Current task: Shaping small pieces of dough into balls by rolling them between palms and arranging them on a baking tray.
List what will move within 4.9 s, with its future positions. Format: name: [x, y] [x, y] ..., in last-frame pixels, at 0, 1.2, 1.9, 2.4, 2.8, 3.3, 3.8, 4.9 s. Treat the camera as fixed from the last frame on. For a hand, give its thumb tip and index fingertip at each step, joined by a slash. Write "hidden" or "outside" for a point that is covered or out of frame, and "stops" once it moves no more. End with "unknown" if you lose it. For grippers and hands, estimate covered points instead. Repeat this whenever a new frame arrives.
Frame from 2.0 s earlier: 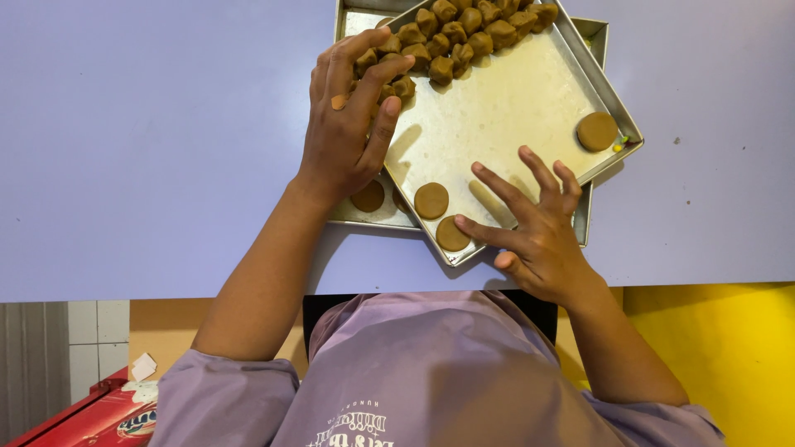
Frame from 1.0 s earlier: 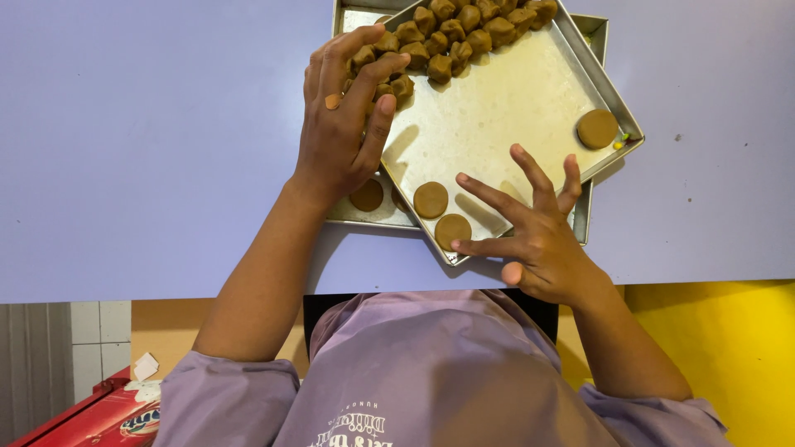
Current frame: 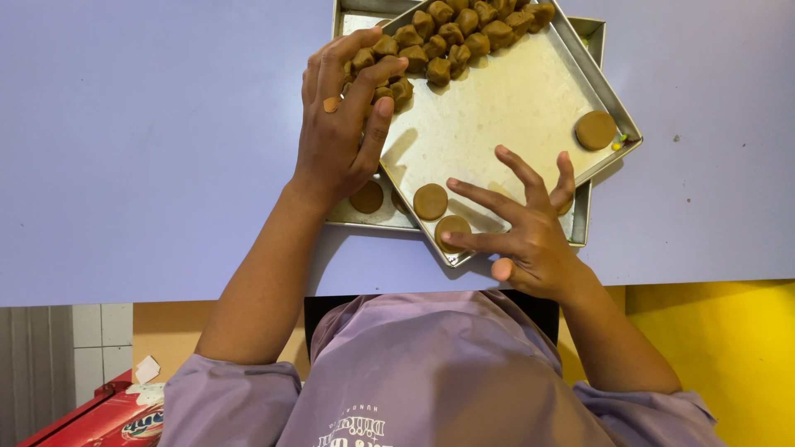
brown dough piece: [439, 71] [458, 107] [488, 101] [501, 89] [512, 79] [531, 80] [536, 80] hidden
left hand: [385, 97]/[402, 65] [384, 92]/[400, 60] [450, 105]/[462, 64] [472, 113]/[497, 81] [459, 107]/[479, 73] [464, 107]/[479, 63] [469, 114]/[483, 75] [468, 113]/[483, 77]
right hand: [494, 277]/[435, 244] [485, 83]/[465, 104] [477, 112]/[471, 91] [497, 107]/[490, 99] [492, 109]/[493, 63] [505, 104]/[512, 76] [521, 99]/[505, 91] [516, 90]/[500, 67]

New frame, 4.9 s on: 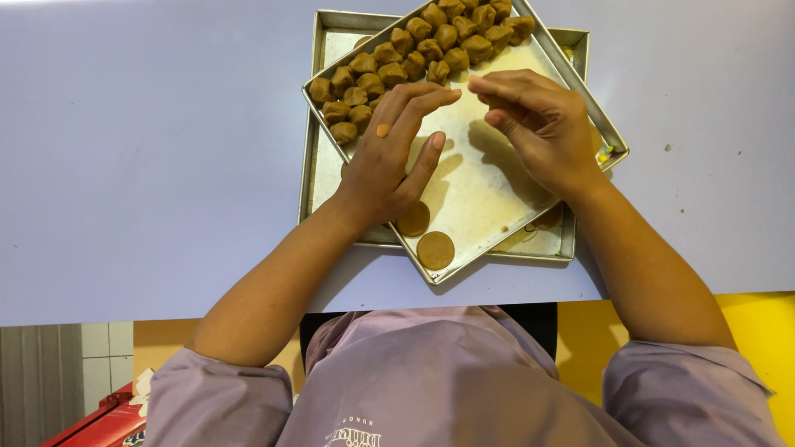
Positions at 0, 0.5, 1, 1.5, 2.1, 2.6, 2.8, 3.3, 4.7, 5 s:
brown dough piece: hidden [503, 90] [489, 88] [497, 105] [503, 104] [485, 122] [486, 113] [488, 89] [501, 106] [466, 144]
left hand: [440, 133]/[454, 96] [440, 133]/[454, 97] [440, 132]/[456, 99] [441, 134]/[457, 101] [441, 137]/[459, 105] [442, 136]/[458, 104] [442, 137]/[458, 105] [442, 136]/[459, 103] [442, 135]/[458, 105] [434, 124]/[476, 90]
right hand: [491, 107]/[474, 84] [489, 103]/[484, 74] [494, 108]/[490, 57] [475, 125]/[479, 81] [492, 107]/[479, 109] [486, 111]/[474, 105] [500, 104]/[482, 95] [483, 115]/[479, 58] [495, 113]/[475, 105] [456, 158]/[464, 108]

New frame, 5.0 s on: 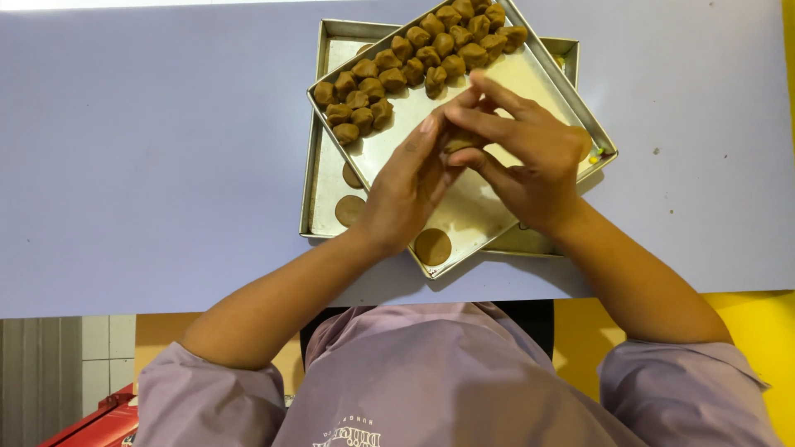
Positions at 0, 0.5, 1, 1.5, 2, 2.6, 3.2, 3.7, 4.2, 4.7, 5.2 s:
left hand: [431, 123]/[471, 93] [436, 151]/[509, 133] [415, 163]/[480, 122] [436, 175]/[476, 192] [439, 197]/[485, 156] [440, 185]/[499, 142] [437, 188]/[479, 186] [443, 195]/[494, 165] [428, 182]/[482, 129] [431, 204]/[465, 158] [442, 212]/[486, 168]
right hand: [452, 155]/[459, 108] [453, 221]/[456, 104] [447, 274]/[427, 151] [448, 260]/[444, 120] [469, 225]/[481, 83] [461, 245]/[480, 96] [418, 238]/[457, 115] [475, 193]/[513, 64] [466, 200]/[499, 82] [424, 243]/[449, 120] [473, 211]/[513, 70]

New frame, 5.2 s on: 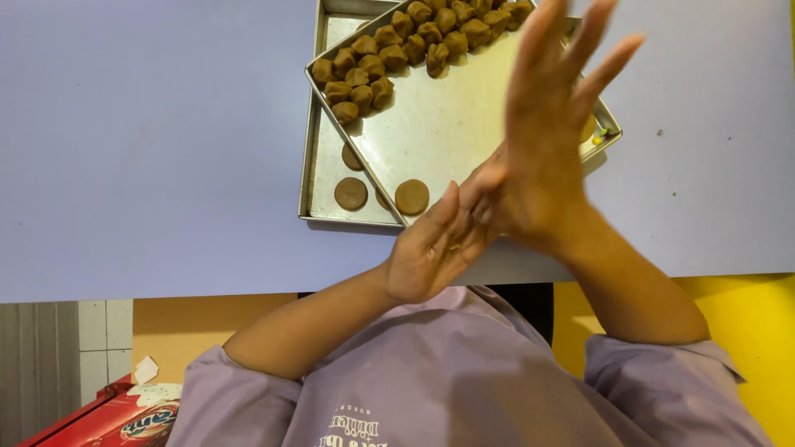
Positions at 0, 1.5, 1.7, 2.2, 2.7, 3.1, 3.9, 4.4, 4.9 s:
left hand: [448, 187]/[492, 144] [444, 191]/[488, 160] [417, 160]/[478, 122] [425, 167]/[484, 150] [442, 175]/[499, 156] [421, 166]/[471, 152] [430, 164]/[491, 149] [408, 124]/[476, 122] [457, 122]/[469, 113]
right hand: [480, 183]/[523, 37] [475, 195]/[504, 55] [468, 188]/[488, 62] [441, 233]/[441, 108] [468, 206]/[487, 52] [428, 246]/[422, 107] [462, 199]/[461, 55] [473, 168]/[454, 143] [549, 92]/[562, 61]

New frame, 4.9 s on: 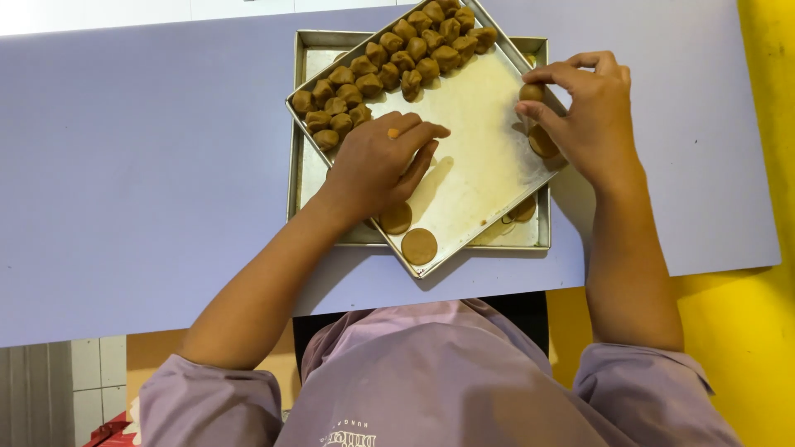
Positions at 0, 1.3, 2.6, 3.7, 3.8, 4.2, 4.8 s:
left hand: [430, 143]/[441, 134] [414, 153]/[423, 142] [365, 108]/[367, 96] [354, 111]/[363, 104] [366, 107]/[365, 104] [369, 115]/[365, 105] [356, 111]/[357, 114]
right hand: [519, 109]/[527, 79] [524, 132]/[505, 92] [525, 140]/[506, 78] [536, 132]/[523, 79] [533, 132]/[520, 78] [529, 143]/[507, 80] [541, 135]/[528, 84]

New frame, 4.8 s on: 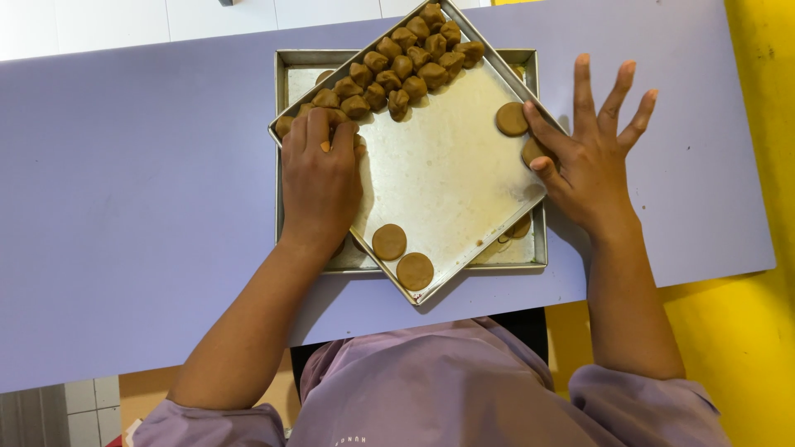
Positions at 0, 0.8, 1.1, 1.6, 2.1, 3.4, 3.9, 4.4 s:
brown dough piece: hidden hidden [360, 138] [378, 142] [392, 146] [422, 148] [420, 140] [419, 153]
left hand: [343, 136]/[344, 140] [340, 144]/[348, 150] [350, 139]/[351, 142] [380, 145]/[379, 131] [393, 151]/[394, 143] [412, 141]/[406, 115] [422, 155]/[410, 118] [423, 153]/[423, 133]
right hand: [534, 159]/[518, 101] [521, 165]/[502, 98] [514, 172]/[500, 96] [523, 163]/[512, 94] [527, 151]/[511, 89] [417, 162]/[415, 131] [429, 143]/[419, 116] [435, 143]/[429, 135]

